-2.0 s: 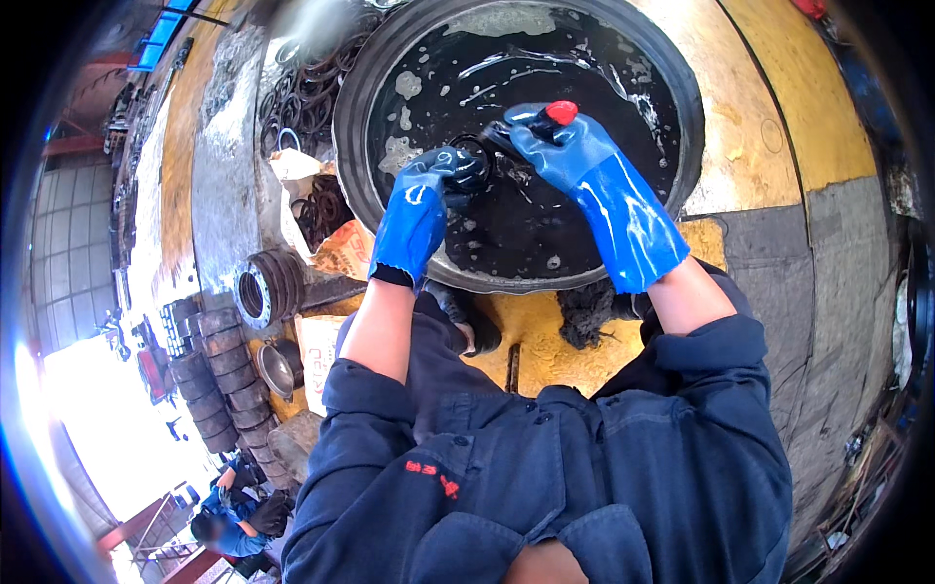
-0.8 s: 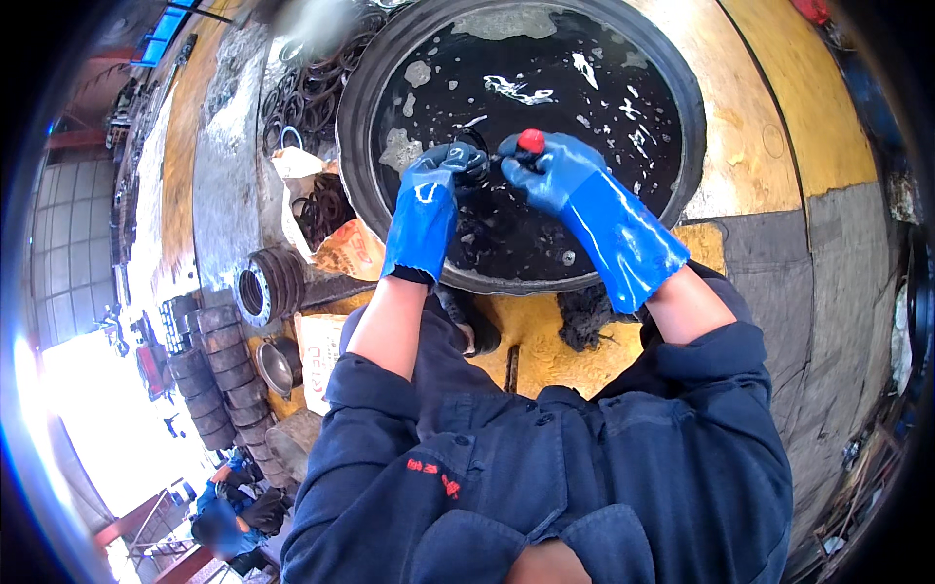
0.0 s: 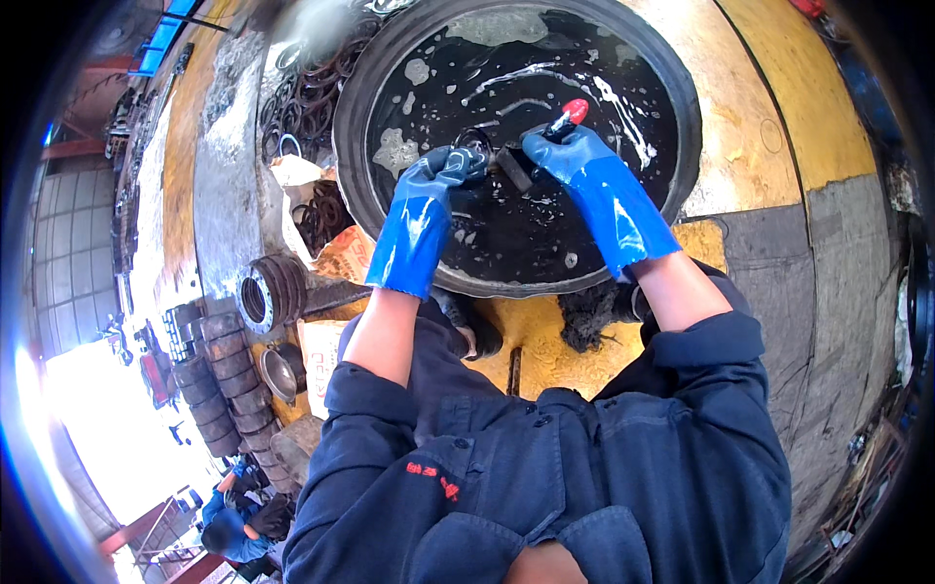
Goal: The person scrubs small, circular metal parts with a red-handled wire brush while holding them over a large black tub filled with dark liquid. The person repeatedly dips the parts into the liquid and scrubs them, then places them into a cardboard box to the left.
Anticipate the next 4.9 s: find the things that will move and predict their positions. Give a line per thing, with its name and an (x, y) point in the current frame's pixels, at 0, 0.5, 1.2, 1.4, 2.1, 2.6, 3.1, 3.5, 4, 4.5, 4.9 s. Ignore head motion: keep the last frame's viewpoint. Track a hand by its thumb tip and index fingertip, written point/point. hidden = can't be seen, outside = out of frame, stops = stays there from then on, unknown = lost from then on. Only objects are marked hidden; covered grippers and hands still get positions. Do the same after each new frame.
red-handled wire brush: (546, 140) (580, 108) (577, 102) (583, 97) (584, 83) (566, 88) (521, 132) (552, 134) (531, 152) (542, 143) (513, 200)
copper-brown metal rings: hidden hidden hidden hidden hidden (551, 233) (475, 186) (483, 181) (465, 169) (491, 157) (484, 179)
left hand: (467, 159)/(474, 154) (484, 177)/(488, 155) (303, 180)/(285, 178) (296, 182)/(280, 176) (561, 215)/(555, 194) (537, 236)/(544, 220) (465, 186)/(475, 174) (479, 182)/(486, 169) (454, 168)/(470, 159) (450, 162)/(465, 157) (467, 164)/(487, 171)
right hand: (528, 138)/(531, 149) (566, 116)/(569, 124) (553, 97)/(560, 105) (559, 95)/(565, 104) (570, 100)/(575, 109) (547, 89)/(554, 98) (497, 140)/(497, 137) (532, 135)/(547, 141) (506, 159)/(510, 154) (508, 155)/(516, 156) (516, 186)/(512, 181)

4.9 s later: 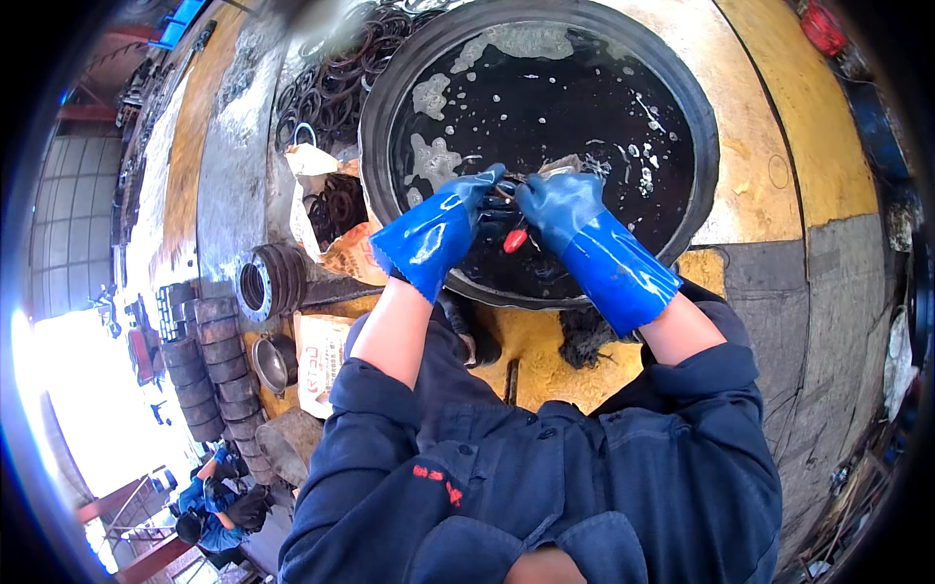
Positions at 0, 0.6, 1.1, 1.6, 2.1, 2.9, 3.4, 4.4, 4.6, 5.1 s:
red-handled wire brush: (532, 213) (526, 184) (542, 170) (559, 160) (554, 171) (535, 166) (542, 150) (549, 161) (554, 166) (526, 177)
copper-brown metal rings: (505, 190) (489, 177) (500, 175) (494, 168) (513, 157) (498, 180) (497, 172) (504, 164) (507, 163) (484, 166)
left hand: (492, 174)/(509, 182) (490, 181)/(500, 171) (488, 174)/(500, 173) (490, 167)/(492, 165) (487, 155)/(504, 148) (486, 180)/(495, 177) (484, 174)/(488, 172) (498, 167)/(491, 163) (496, 167)/(492, 162) (478, 169)/(484, 169)
right hand: (536, 200)/(532, 194) (510, 189)/(498, 172) (536, 169)/(529, 152) (540, 158)/(540, 159) (530, 167)/(536, 177) (514, 174)/(504, 157) (524, 152)/(522, 137) (526, 153)/(535, 163) (536, 157)/(536, 169) (512, 179)/(518, 180)

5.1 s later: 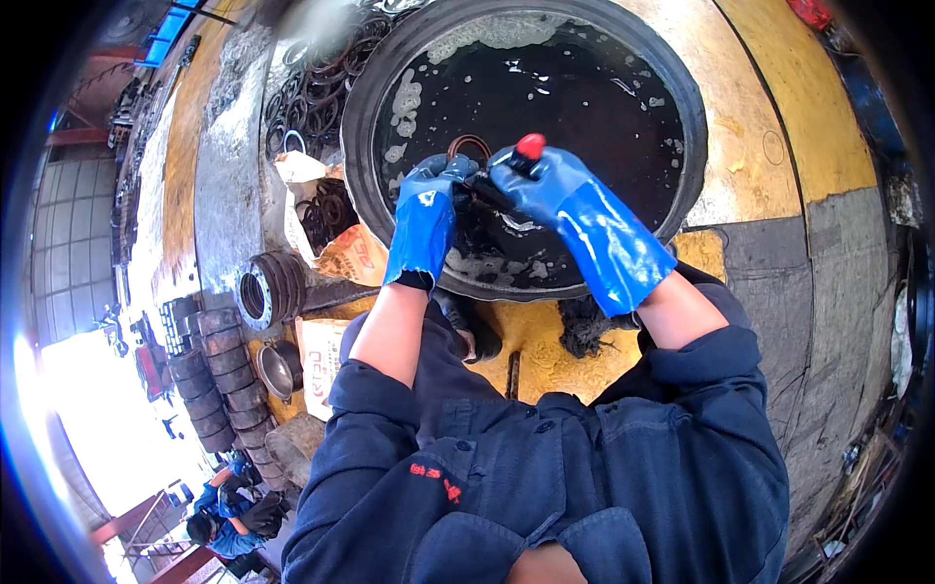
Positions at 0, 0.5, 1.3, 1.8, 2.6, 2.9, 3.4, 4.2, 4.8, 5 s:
red-handled wire brush: (511, 168) (522, 164) (556, 146) (578, 121) (582, 107) (590, 101) (593, 96) (588, 101) (584, 105) (562, 121)
copper-brown metal rings: (469, 159) (472, 168) (484, 143) (485, 146) hidden hidden hidden hidden hidden hidden
left hand: (463, 163)/(469, 163) (459, 170)/(468, 163) (488, 171)/(480, 148) (487, 181)/(493, 157) (388, 155)/(378, 140) (571, 214)/(549, 180) (578, 256)/(574, 232) (571, 258)/(575, 242) (560, 247)/(560, 242) (527, 229)/(531, 223)
right hand: (497, 171)/(504, 171) (514, 166)/(508, 150) (540, 138)/(544, 150) (565, 106)/(571, 120) (566, 92)/(574, 104) (570, 95)/(578, 107) (577, 93)/(584, 103) unknown

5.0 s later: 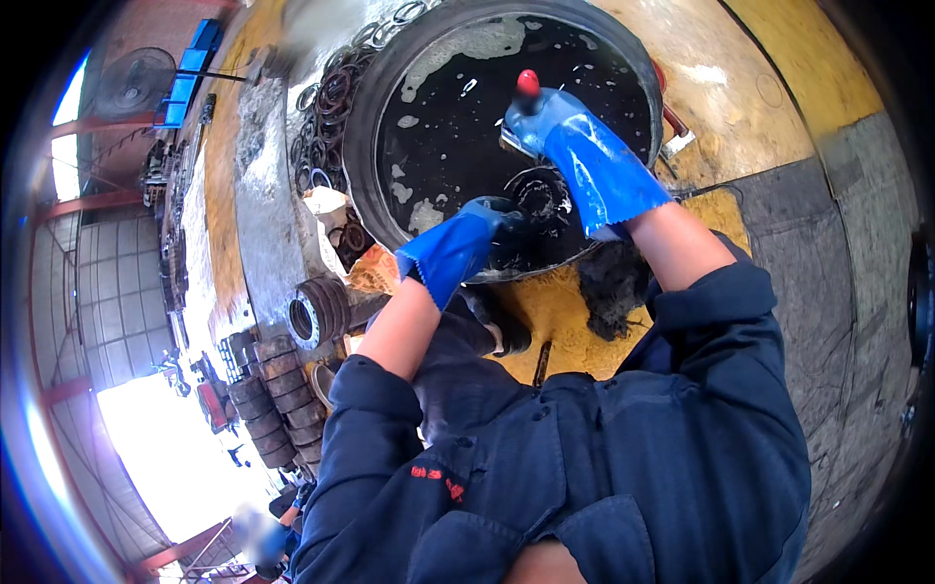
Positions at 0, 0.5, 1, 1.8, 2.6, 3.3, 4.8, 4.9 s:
red-handled wire brush: (523, 111) (482, 145) (534, 134) (517, 146) (486, 158) (516, 140) (495, 146) (512, 142)
dark metal ring: (536, 197) (465, 191) (470, 173) (487, 154) (469, 181) (466, 170) (473, 172) (466, 173)
left hand: (520, 216)/(525, 211) (468, 197)/(475, 182) (465, 183)/(472, 179) (462, 172)/(475, 171) (456, 179)/(471, 172) stops
right hand: (509, 109)/(522, 115) (461, 154)/(469, 155) (508, 142)/(516, 145) (497, 161)/(509, 154) (467, 171)/(459, 158) (494, 149)/(509, 151) (488, 154)/(483, 135) (498, 150)/(497, 135)

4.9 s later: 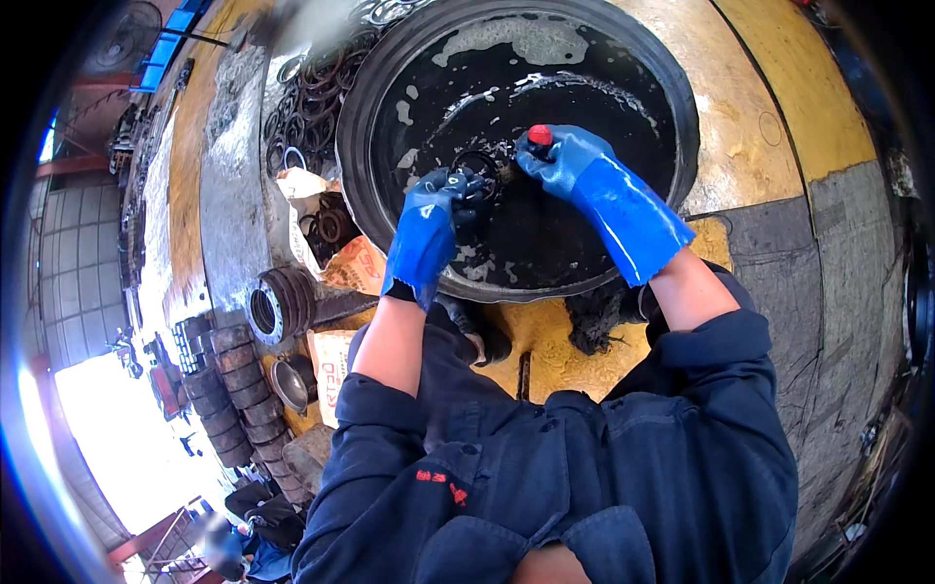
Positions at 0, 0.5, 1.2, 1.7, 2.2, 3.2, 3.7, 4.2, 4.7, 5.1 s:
red-handled wire brush: (533, 149) (543, 150) (514, 162) (537, 135) (578, 117) (584, 98) (581, 91) (567, 86) (558, 115) (504, 149)
dark metal ring: (476, 175) (476, 160) (470, 165) (479, 169) (484, 146) hidden hidden hidden hidden hidden
dark rusty metal ring: hidden hidden hidden hidden hidden hidden hidden hidden (533, 236) (472, 207)
left hand: (465, 176)/(475, 172) (468, 164)/(472, 158) (467, 165)/(478, 165) (476, 167)/(484, 168) (477, 180)/(487, 162) (297, 203)/(276, 199) (571, 227)/(551, 191) (569, 228)/(565, 226) (518, 236)/(519, 223) (474, 196)/(486, 187)
right hand: (517, 156)/(517, 139) (524, 149)/(531, 160) (498, 175)/(511, 166) (524, 132)/(529, 140) (553, 118)/(563, 129) (566, 96)/(564, 85) (559, 89)/(564, 89) (561, 83)/(566, 89) (547, 113)/(558, 120) (500, 151)/(501, 147)

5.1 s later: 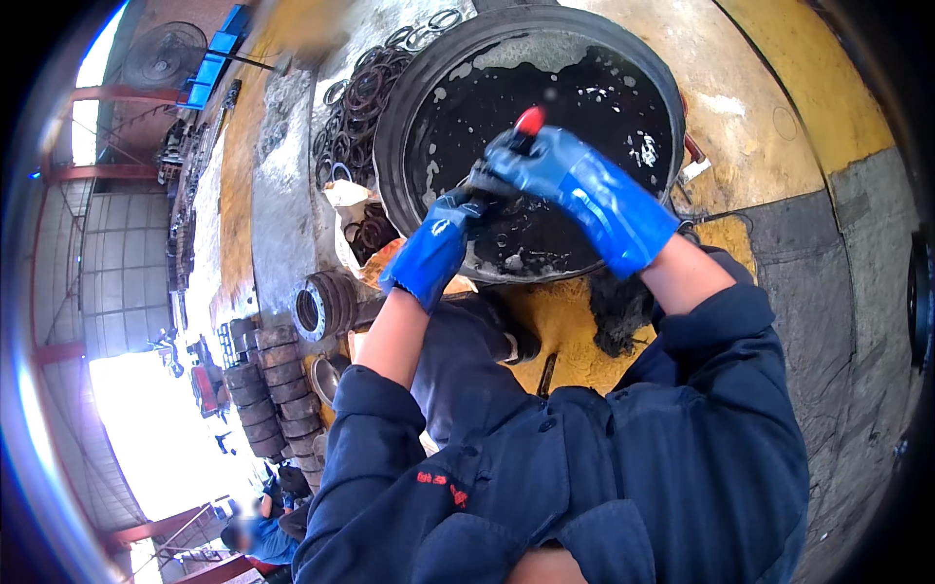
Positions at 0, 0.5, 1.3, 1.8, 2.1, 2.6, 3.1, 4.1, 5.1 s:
red-handled wire brush: (511, 149) (571, 152) (547, 163) (560, 153) (546, 156) (533, 202) (500, 178) (557, 152) (518, 161)
dark rusty metal ring: (492, 204) (504, 188) (491, 189) (478, 170) (505, 169) (493, 192) (480, 188) (479, 158) (494, 188)
left hand: (493, 194)/(505, 187) (497, 187)/(504, 188) (475, 187)/(488, 181) (465, 168)/(477, 166) (472, 165)/(487, 163) (477, 189)/(496, 187) (485, 189)/(496, 177) (468, 163)/(476, 154) (484, 189)/(494, 180)
right hand: (506, 150)/(511, 149) (552, 158)/(569, 165) (527, 170)/(535, 161) (538, 157)/(549, 161) (522, 168)/(539, 171) (531, 194)/(530, 183) (499, 179)/(488, 165) (530, 153)/(541, 164) (507, 170)/(500, 155)

